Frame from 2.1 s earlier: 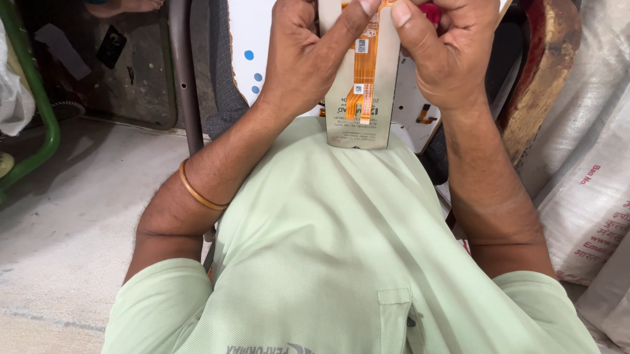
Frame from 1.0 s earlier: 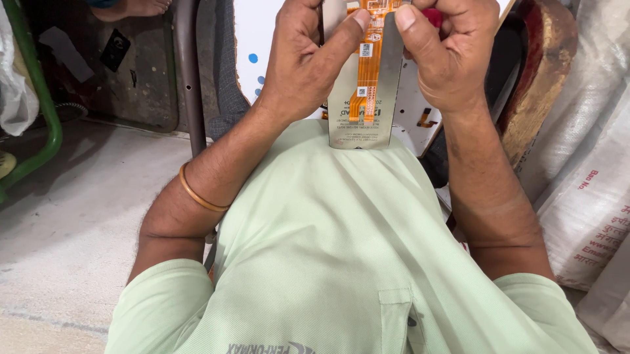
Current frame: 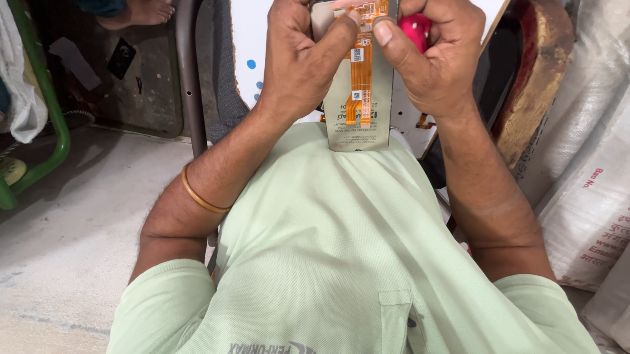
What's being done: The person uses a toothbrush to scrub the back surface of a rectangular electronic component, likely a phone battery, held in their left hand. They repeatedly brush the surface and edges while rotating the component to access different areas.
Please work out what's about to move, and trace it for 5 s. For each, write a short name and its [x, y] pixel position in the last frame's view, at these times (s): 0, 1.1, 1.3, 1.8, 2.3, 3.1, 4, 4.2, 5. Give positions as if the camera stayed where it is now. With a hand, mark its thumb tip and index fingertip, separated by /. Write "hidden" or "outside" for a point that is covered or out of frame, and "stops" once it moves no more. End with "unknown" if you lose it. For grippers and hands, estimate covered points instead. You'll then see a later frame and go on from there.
phone display panel with orange flex cable: [357, 75] [363, 51] [368, 53] [363, 58] [359, 52] [355, 56] [361, 46] [365, 41] [350, 51]
pink patterned cloth: [414, 30] [412, 33] [413, 64] [408, 66] [409, 37] [406, 45] [415, 36] [421, 28] [403, 47]
left hand: [350, 19]/[359, 7] outside/[338, 1] outside/[338, 2] outside/[331, 9] outside/[325, 26] outside/[333, 8] outside [350, 17]/outside outside
right hand: [380, 28]/[392, 31] [384, 27]/[385, 45] [393, 22]/[390, 42] [389, 21]/[382, 41] [381, 32]/[389, 45] [378, 42]/[393, 55] [385, 32]/[394, 46] [396, 25]/[396, 40] [372, 38]/[374, 47]

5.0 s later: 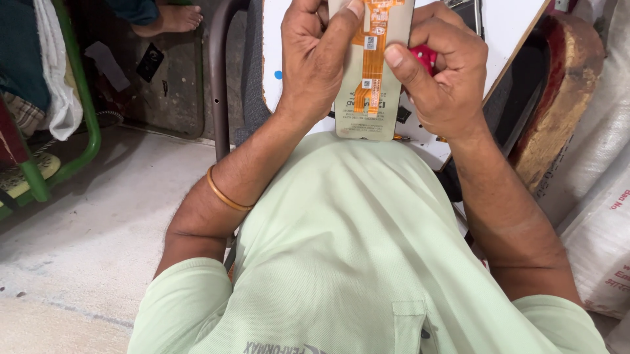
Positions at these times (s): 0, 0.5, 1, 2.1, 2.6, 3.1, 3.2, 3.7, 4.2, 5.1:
phone display panel with orange flex cable: [370, 62] [384, 58] [386, 53] [372, 60] [381, 58] [381, 57] [383, 57] [388, 55] [384, 55] [384, 71]
pink patterned cloth: [423, 59] [438, 49] [433, 67] [414, 58] [427, 52] [426, 55] [425, 55] [429, 54] [427, 46] [445, 36]
left hand: [352, 10]/[356, 9] [358, 5]/[367, 10] [376, 27]/[387, 20] [361, 29]/[369, 33] [368, 30]/[376, 29] [381, 31]/[379, 27] [385, 33]/[381, 24] [388, 35]/[384, 18] [385, 34]/[385, 22] [400, 45]/[399, 31]
right hand: [393, 50]/[395, 58] [414, 35]/[413, 50] [419, 28]/[414, 38] [375, 78]/[380, 25] [387, 61]/[390, 30] [390, 67]/[392, 30] [396, 69]/[394, 31] [395, 64]/[395, 33] [397, 46]/[397, 28] [418, 35]/[418, 33]

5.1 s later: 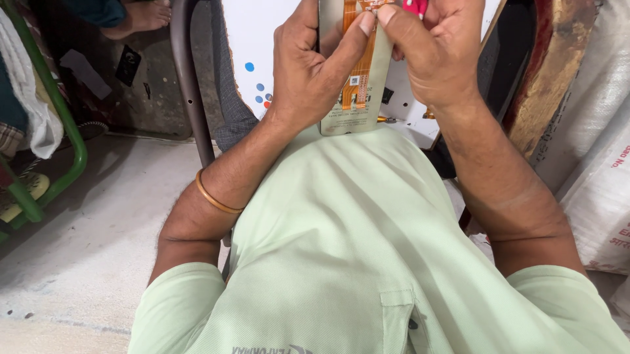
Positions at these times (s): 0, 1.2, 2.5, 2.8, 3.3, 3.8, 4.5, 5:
phone display panel with orange flex cable: [354, 54] [350, 58] [338, 50] [369, 61] [348, 41] [353, 18] [340, 34] [337, 44]
pink patterned cloth: [415, 7] [408, 36] [417, 96] [413, 68] [407, 29] outside [387, 27] [378, 42]
left hand: [366, 23]/[364, 9] [359, 22]/[359, 15] [336, 13]/[339, 6] [357, 22]/[366, 24] [337, 10]/[341, 13] [335, 15]/[340, 0] [323, 2]/[333, 8] outside/[326, 23]
right hand: [387, 10]/[387, 8] [389, 3]/[390, 25] [399, 118]/[393, 99] [306, 242]/[306, 224] [339, 201]/[350, 192] outside [347, 27]/[348, 19] [343, 43]/[342, 31]

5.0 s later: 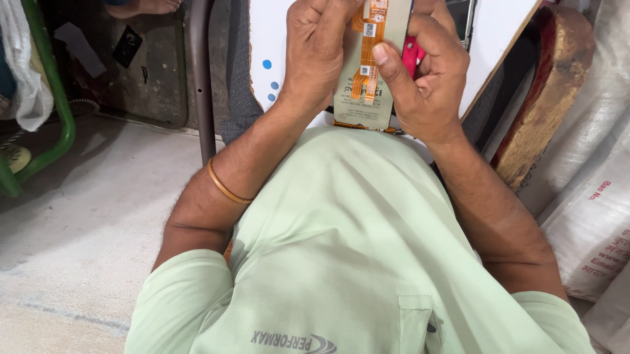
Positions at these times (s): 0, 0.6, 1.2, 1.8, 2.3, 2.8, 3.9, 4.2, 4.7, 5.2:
phone display panel with orange flex cable: [371, 51] [384, 44] [383, 45] [374, 52] [372, 53] [371, 51] [383, 46] [379, 48] [383, 48] [384, 53]
pink patterned cloth: [412, 55] [430, 38] [427, 38] [419, 51] [415, 53] [413, 55] [429, 38] [425, 41] [429, 40] [424, 71]
left hand: outside/[363, 29] outside/[374, 22] [366, 16]/[367, 17] [359, 6]/[363, 18] outside/[364, 13] outside/[363, 12] [372, 10]/[378, 15] [368, 9]/[375, 17] [369, 7]/[380, 15] [381, 10]/[389, 23]
right hand: [380, 51]/[379, 39] [401, 31]/[393, 25] [399, 36]/[392, 30] [385, 51]/[381, 33] [383, 51]/[379, 34] [380, 52]/[380, 35] [402, 33]/[392, 29] [397, 41]/[389, 31] [400, 38]/[390, 28] [424, 25]/[407, 33]

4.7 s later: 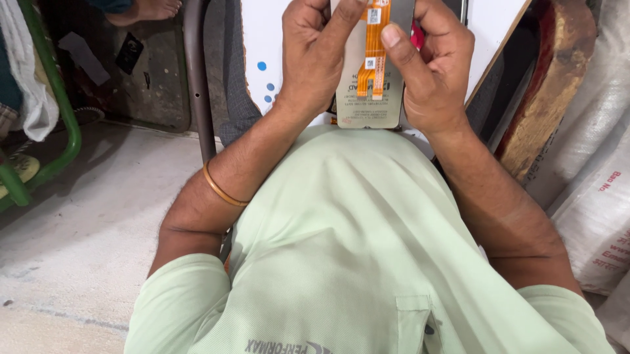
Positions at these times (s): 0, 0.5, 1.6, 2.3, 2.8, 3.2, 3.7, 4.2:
phone display panel with orange flex cable: [372, 46] [373, 52] [388, 57] [371, 43] [363, 38] [364, 36] [374, 26] [388, 41]
pink patterned cloth: [417, 36] [415, 68] [424, 69] [417, 40] [409, 61] [410, 59] [415, 53] [442, 28]
left hand: [356, 5]/[368, 13] [367, 8]/[377, 20] [398, 34]/[395, 15] [370, 11]/outside [360, 1]/[357, 5] outside [376, 27]/[374, 20] [386, 57]/[393, 26]
right hand: [388, 36]/[378, 26] [412, 22]/[396, 30] [426, 7]/[408, 36] [371, 65]/[378, 6] [361, 73]/[365, 58] [367, 68]/[373, 61] [371, 59]/[370, 43] [397, 35]/[407, 13]

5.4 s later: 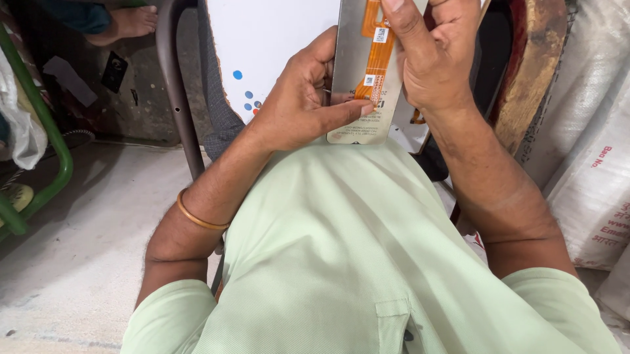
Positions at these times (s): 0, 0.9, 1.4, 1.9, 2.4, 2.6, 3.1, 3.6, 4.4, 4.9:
phone display panel with orange flex cable: [372, 59] [365, 57] [360, 51] [362, 55] [345, 46] [345, 51] [331, 59] [326, 60] stops
pink patterned cloth: hidden [424, 23] [405, 45] [418, 18] [393, 30] [390, 31] [374, 43] [367, 49] stops
left hand: [369, 103]/[374, 38] [370, 66]/[370, 27] [364, 63]/[363, 28] [365, 66]/[363, 33] [348, 43]/[341, 22] [331, 26]/[321, 16] [320, 20]/[324, 23] [314, 20]/[320, 24] [308, 18]/[316, 20] [311, 17]/[315, 16]
right hand: [394, 4]/outside [387, 4]/outside outside/[399, 19] [374, 3]/[380, 7] [353, 25]/[349, 7] [349, 34]/[344, 19] [331, 52]/[336, 47] [327, 55]/[329, 45] [338, 76]/[328, 46] [345, 75]/[329, 46]

